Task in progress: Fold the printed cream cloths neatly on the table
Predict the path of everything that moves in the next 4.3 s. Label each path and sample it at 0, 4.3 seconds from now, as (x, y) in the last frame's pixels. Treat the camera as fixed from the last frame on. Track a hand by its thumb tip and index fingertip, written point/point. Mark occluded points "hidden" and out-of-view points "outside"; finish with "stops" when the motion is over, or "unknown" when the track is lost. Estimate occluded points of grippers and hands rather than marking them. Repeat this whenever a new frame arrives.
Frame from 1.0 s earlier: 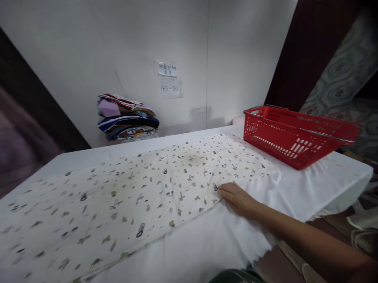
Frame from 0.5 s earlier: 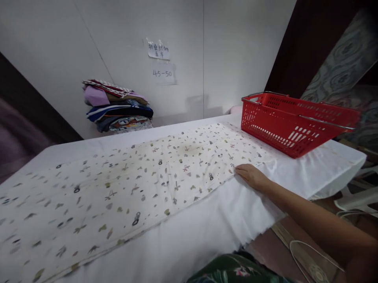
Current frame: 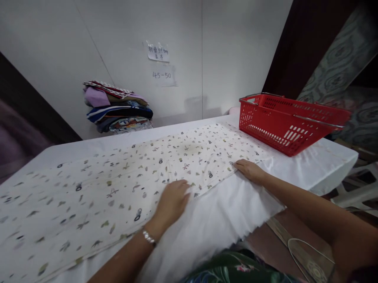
printed cream cloth: (145, 175) (174, 171)
left hand: (184, 190)/(187, 186) (42, 196)/(40, 192)
right hand: (237, 168)/(232, 168) (193, 184)/(190, 180)

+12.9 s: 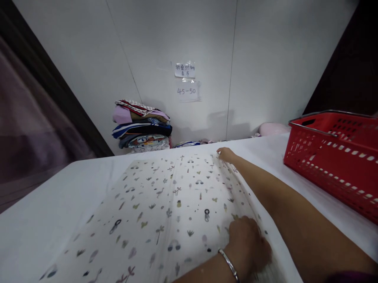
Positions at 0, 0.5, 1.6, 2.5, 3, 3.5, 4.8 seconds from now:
printed cream cloth: (171, 208) (171, 209) (175, 208) (172, 203) (172, 203) (172, 199) (175, 208)
left hand: (267, 238)/(255, 232) (267, 239)/(255, 231) (272, 245)/(267, 240) (207, 216)/(209, 207) (199, 218)/(200, 202) (185, 232)/(188, 211) (173, 264)/(173, 240)
right hand: (218, 157)/(217, 153) (217, 159)/(217, 157) (231, 157)/(229, 157) (216, 158)/(214, 158) (218, 155)/(217, 156) (206, 155)/(206, 156) (181, 161)/(181, 158)

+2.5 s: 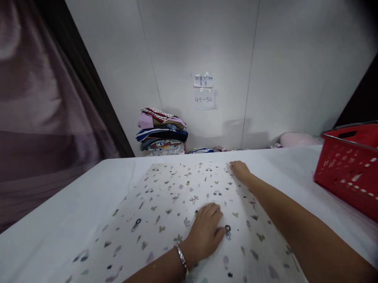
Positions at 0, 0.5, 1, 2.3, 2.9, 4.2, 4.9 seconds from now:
printed cream cloth: (186, 208) (185, 208) (185, 204) (188, 214) (188, 214) (178, 215) (178, 215)
left hand: (223, 229)/(225, 219) (214, 230)/(215, 212) (199, 242)/(202, 219) (185, 276)/(185, 248) (176, 267)/(180, 247) outside outside
right hand: (232, 167)/(230, 166) (234, 164)/(233, 164) (221, 162)/(221, 163) (196, 166)/(196, 163) (208, 212)/(210, 197) outside outside

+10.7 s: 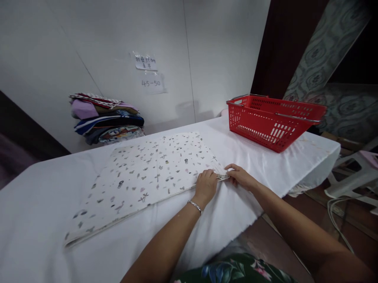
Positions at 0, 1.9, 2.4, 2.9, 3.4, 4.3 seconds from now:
printed cream cloth: (154, 168) (167, 170) (168, 169) (168, 172) (164, 173) (165, 172)
left hand: (216, 179)/(217, 179) (97, 240)/(98, 227) (81, 241)/(84, 233) (78, 256)/(90, 248) (110, 245)/(115, 231) (167, 201)/(170, 198)

